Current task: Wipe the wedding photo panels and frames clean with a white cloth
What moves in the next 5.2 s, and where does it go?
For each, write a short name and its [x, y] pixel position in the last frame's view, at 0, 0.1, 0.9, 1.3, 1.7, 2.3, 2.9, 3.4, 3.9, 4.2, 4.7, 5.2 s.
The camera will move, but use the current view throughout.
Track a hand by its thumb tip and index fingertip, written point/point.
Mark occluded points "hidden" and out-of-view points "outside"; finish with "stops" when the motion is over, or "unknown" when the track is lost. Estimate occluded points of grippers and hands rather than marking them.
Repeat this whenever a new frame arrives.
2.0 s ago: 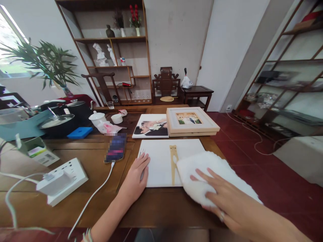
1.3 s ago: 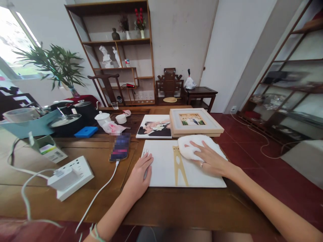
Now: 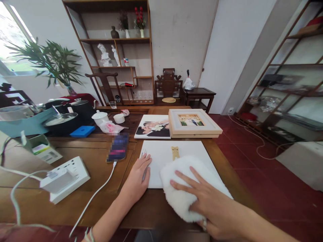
white fluffy cloth: [191, 185] [188, 179] [181, 188] [170, 149] [175, 180] [162, 151] [169, 139] [170, 143] [201, 153] [199, 151] [206, 170] [201, 157]
left hand: [149, 168]/[155, 160] [149, 168]/[154, 160] [149, 169]/[155, 160] [149, 168]/[154, 160] [147, 167]/[152, 158] [142, 163]/[141, 148] [153, 170]/[154, 161] stops
right hand: [201, 221]/[189, 219] [196, 209]/[187, 208] [183, 231]/[173, 223] [163, 163]/[157, 157] [167, 212]/[160, 202] [155, 166]/[150, 162] [186, 155]/[174, 153] [177, 153]/[166, 148] [211, 169]/[202, 169] [192, 164]/[191, 165] [209, 194]/[208, 198] [192, 172]/[189, 171]

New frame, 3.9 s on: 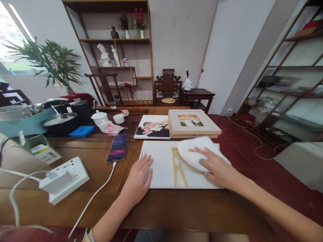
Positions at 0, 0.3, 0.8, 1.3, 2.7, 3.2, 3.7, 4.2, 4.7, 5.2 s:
white fluffy cloth: [201, 153] [199, 151] [205, 170] [200, 157] [185, 155] [185, 183] [175, 150] [177, 165] [165, 174] [163, 141]
left hand: [151, 170]/[155, 161] [151, 170]/[155, 161] [152, 169]/[155, 161] [151, 169]/[155, 161] [151, 169]/[155, 161] [151, 170]/[155, 161] [149, 169]/[155, 161] [148, 169]/[155, 161] [140, 163]/[142, 148] [151, 167]/[155, 159]
right hand: [211, 168]/[201, 168] [192, 164]/[191, 165] [208, 194]/[208, 197] [191, 172]/[189, 171] [173, 157]/[171, 154] [182, 219]/[175, 214] [163, 164]/[160, 160] [173, 183]/[170, 180] [166, 198]/[157, 199] [162, 151]/[155, 151]

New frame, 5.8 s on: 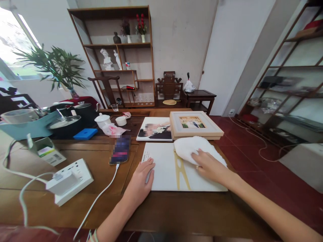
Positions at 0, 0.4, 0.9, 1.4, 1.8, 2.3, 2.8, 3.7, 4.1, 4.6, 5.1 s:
white fluffy cloth: [198, 152] [224, 175] [202, 154] [209, 171] [202, 155] [204, 169] [187, 167] [179, 170] [179, 155] [176, 170] [174, 152]
left hand: [153, 171]/[158, 166] [153, 171]/[157, 166] [153, 171]/[157, 166] [153, 171]/[157, 166] [153, 170]/[157, 166] [153, 171]/[157, 166] [153, 171]/[157, 167] [153, 171]/[157, 167] [153, 171]/[157, 167] [152, 171]/[158, 167] [151, 169]/[152, 155]
right hand: [203, 166]/[192, 164] [243, 194]/[242, 204] [199, 170]/[194, 170] [213, 193]/[210, 196] [198, 170]/[195, 172] [194, 176]/[191, 174] [183, 188]/[177, 186] [174, 192]/[170, 192] [170, 166]/[171, 165] [173, 192]/[167, 190] [164, 160]/[163, 159]

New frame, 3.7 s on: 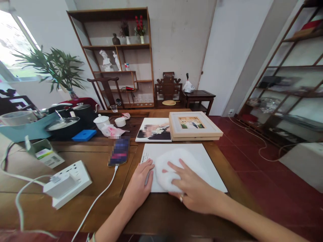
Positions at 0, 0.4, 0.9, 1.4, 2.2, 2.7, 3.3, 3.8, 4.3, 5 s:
white fluffy cloth: [178, 171] [178, 156] [174, 172] [172, 153] [169, 144] [181, 149] [202, 155] [222, 198] [202, 155] [201, 164]
left hand: [152, 172]/[156, 168] [151, 172]/[156, 168] [151, 172]/[157, 169] [150, 171]/[151, 156] [153, 172]/[157, 164] stops
right hand: [172, 194]/[169, 193] [169, 168]/[169, 166] [172, 193]/[165, 192] [162, 161]/[162, 160] [173, 157]/[163, 159] [186, 160]/[175, 159] [203, 169]/[194, 168] [216, 226]/[206, 225] [194, 169]/[194, 170] [185, 170]/[184, 167]

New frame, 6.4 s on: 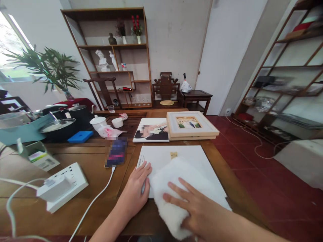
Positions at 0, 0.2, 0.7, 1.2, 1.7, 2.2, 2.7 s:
white fluffy cloth: [184, 192] [180, 168] [179, 178] [172, 152] [179, 173] [163, 150] [205, 164]
left hand: [147, 180]/[155, 169] [147, 180]/[154, 170] [147, 180]/[154, 169] [146, 179]/[149, 161] [147, 177]/[152, 165] [149, 177]/[155, 169] [149, 177]/[154, 169]
right hand: [191, 238]/[182, 230] [185, 189]/[179, 188] [169, 209]/[166, 201] [163, 168]/[158, 161] [176, 194]/[169, 185] [159, 162]/[152, 159] [209, 182]/[198, 181]

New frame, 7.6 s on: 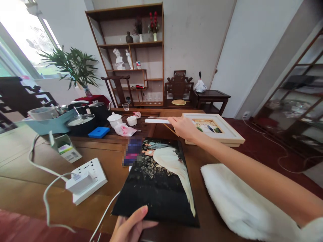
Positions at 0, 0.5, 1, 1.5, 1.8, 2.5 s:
large dark photo panel with white back: hidden [161, 162] [158, 153] [160, 147] [161, 142] [168, 140]
small wedding couple photo panel: [160, 121] [163, 139] [165, 135] [165, 131] [166, 128] [167, 126]
right hand: [175, 124]/[170, 122] [178, 145]/[169, 143] [170, 146]/[163, 140] [166, 147]/[164, 140] [166, 142]/[165, 136] [207, 124]/[203, 120]

